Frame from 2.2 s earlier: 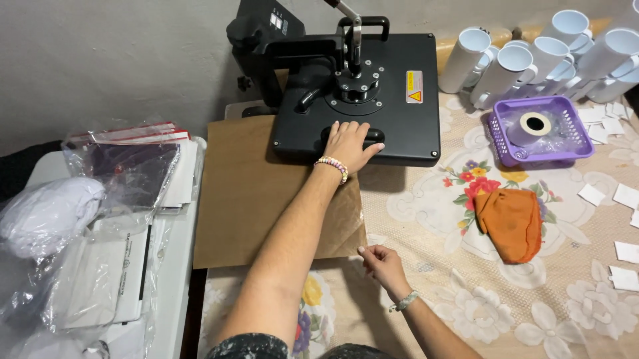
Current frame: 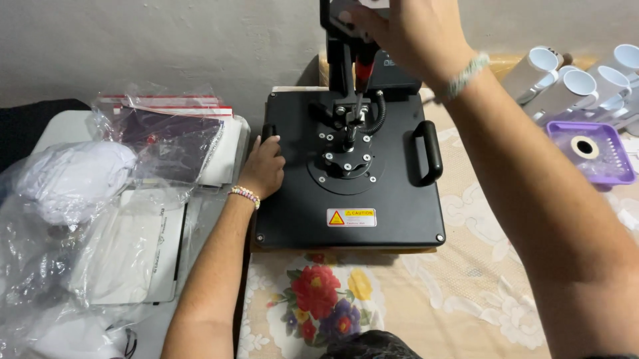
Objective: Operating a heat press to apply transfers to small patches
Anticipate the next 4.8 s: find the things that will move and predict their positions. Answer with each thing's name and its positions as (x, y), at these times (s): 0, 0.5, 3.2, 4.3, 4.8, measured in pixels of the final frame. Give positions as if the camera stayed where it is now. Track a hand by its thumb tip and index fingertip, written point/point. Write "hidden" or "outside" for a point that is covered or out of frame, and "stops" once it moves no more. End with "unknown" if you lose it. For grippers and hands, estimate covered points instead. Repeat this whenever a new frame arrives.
small white square patch: (627, 222) (627, 222) (627, 222) (616, 225) (638, 243)
left hand: (277, 169)/(278, 172) (287, 160)/(293, 140) (529, 244)/(505, 215) (552, 285)/(547, 274) outside/(638, 237)

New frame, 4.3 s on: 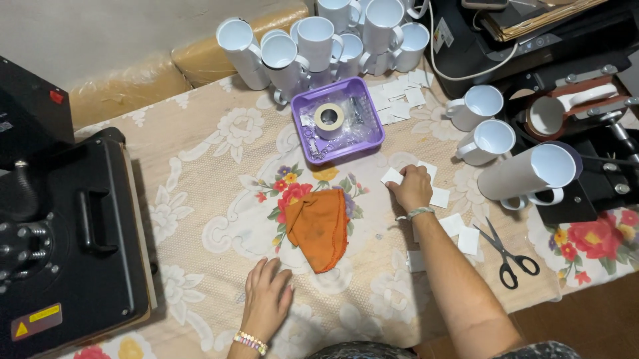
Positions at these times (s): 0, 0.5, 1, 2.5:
small white square patch: (392, 177) (338, 226) (295, 245) (292, 247)
left hand: (290, 287)/(289, 275) (324, 247)/(313, 230) (299, 252)/(295, 255) (297, 255)/(291, 263)
right hand: (387, 183)/(403, 173) (346, 227)/(346, 200) (310, 247)/(309, 239) (304, 246)/(303, 243)

